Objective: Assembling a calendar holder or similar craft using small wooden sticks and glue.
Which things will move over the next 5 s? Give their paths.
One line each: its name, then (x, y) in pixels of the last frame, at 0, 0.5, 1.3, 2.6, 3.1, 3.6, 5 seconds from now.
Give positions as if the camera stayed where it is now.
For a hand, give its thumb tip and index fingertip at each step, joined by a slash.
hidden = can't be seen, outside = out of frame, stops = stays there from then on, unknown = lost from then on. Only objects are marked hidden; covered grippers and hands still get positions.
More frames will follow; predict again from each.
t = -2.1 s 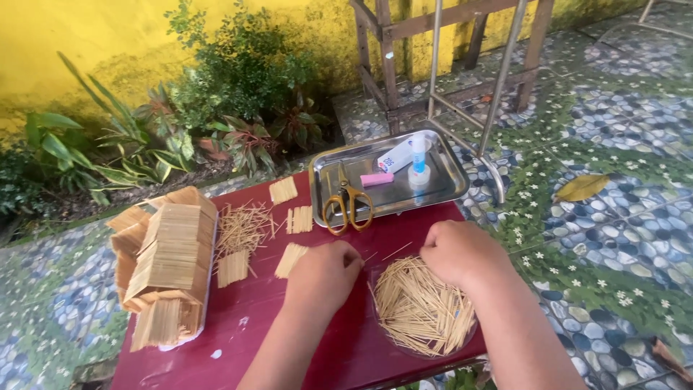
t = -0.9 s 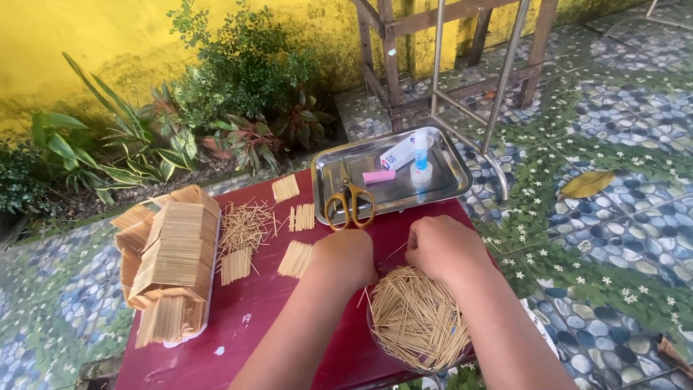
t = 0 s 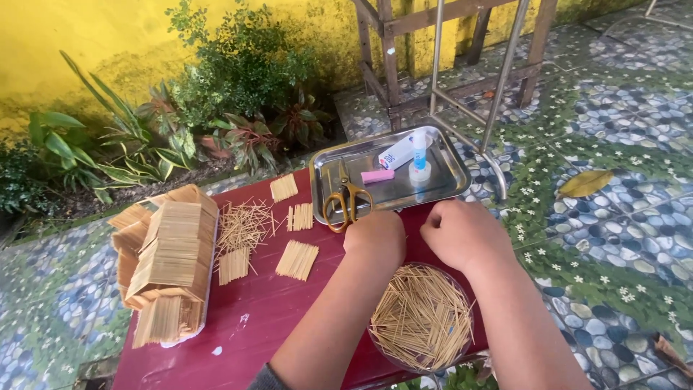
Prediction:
round clear dish of toothpicks: (420, 316) (420, 316) (449, 323) (423, 315) (421, 300) (415, 281) (410, 284)
left hand: (391, 239)/(388, 235) (450, 294)/(425, 302) (476, 318)/(440, 289) (454, 379)/(381, 265) (454, 342)/(385, 266) (458, 308)/(382, 254) (437, 314)/(384, 258)
right hand: (427, 225)/(424, 232) (444, 226)/(436, 229) (443, 225)/(434, 231) (440, 258)/(428, 252) (430, 228)/(422, 233) (438, 224)/(422, 229) (398, 246)/(381, 244)

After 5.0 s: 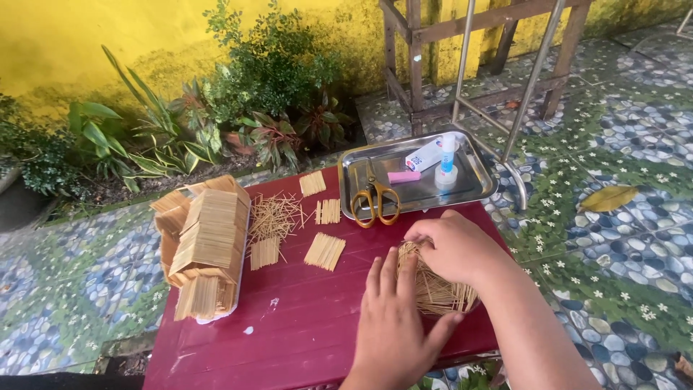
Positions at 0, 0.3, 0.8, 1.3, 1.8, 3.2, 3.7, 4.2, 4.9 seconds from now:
wide toothpick panel: (324, 251) (324, 251) (324, 251) (324, 251) (324, 251) hidden (326, 244) (316, 224) (317, 229)
uneven toothpick panel: (328, 211) (328, 211) (328, 211) (328, 211) (328, 211) (319, 203) stops
left hand: (463, 307)/(411, 254) (376, 321)/(348, 276) (368, 277)/(334, 260) (343, 227)/(323, 214) (319, 227)/(299, 221) (340, 221)/(318, 208) (346, 253)/(327, 243) (356, 255)/(329, 225) (313, 271)/(285, 247)

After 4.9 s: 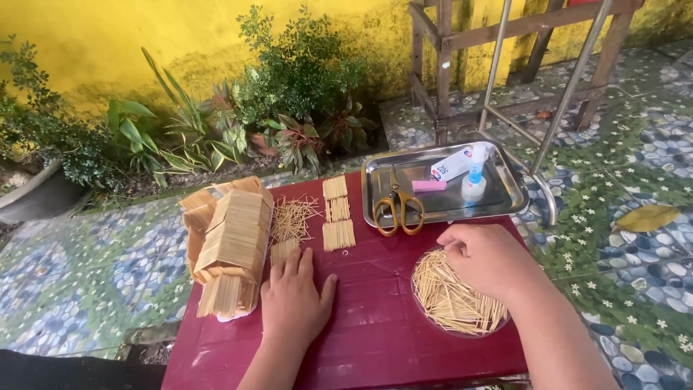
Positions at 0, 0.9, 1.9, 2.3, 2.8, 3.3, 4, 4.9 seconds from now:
small toothpick panel: (285, 251) (285, 246) hidden hidden hidden hidden (303, 250) (309, 251)
left hand: (334, 277)/(306, 250) (327, 272)/(291, 252) (339, 269)/(311, 247) (336, 259)/(307, 242) (335, 255)/(309, 237) (326, 256)/(298, 243) (331, 281)/(308, 249) (324, 306)/(321, 273)
right hand: (453, 249)/(440, 245) (450, 250)/(440, 244) (453, 250)/(441, 245) (452, 249)/(440, 245) (453, 249)/(440, 246) (454, 253)/(441, 250) (450, 249)/(438, 247) (430, 256)/(418, 247)

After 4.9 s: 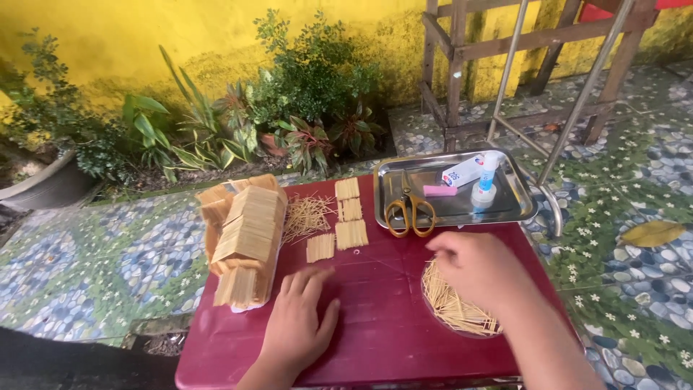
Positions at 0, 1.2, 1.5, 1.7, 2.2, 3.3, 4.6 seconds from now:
left hand: (335, 302)/(332, 271) (324, 309)/(319, 312) (324, 310)/(319, 314) (325, 310)/(319, 316) (323, 311)/(319, 315) (322, 312)/(317, 316) (241, 302)/(206, 298)
right hand: (440, 258)/(428, 249) (367, 313)/(376, 316) (368, 313)/(376, 317) stops

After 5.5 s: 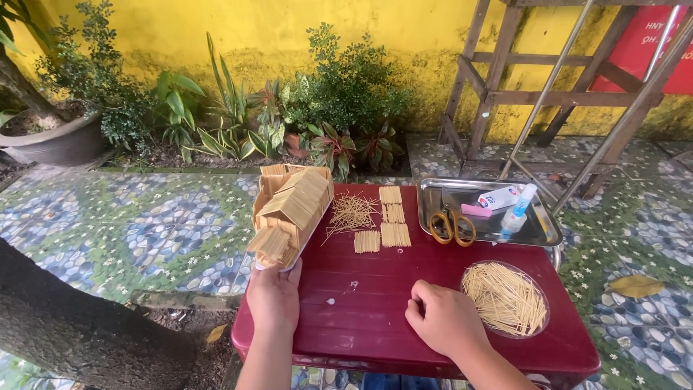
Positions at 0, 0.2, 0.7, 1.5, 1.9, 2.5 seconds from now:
toothpick house model: (292, 212) (293, 213) (293, 196) (336, 192) (338, 192) (323, 189)
single toothpick: hidden hidden hidden (380, 203) (381, 206) (392, 254)
left hand: (279, 264)/(264, 245) (276, 260)/(269, 243) (262, 265)/(256, 235) (274, 265)/(267, 232) (275, 263)/(271, 230) (266, 265)/(264, 234)
right hand: (414, 303)/(422, 310) (415, 303)/(422, 309) (409, 297)/(408, 300) (372, 218)/(373, 228) (378, 222)/(377, 231) (394, 268)/(393, 275)

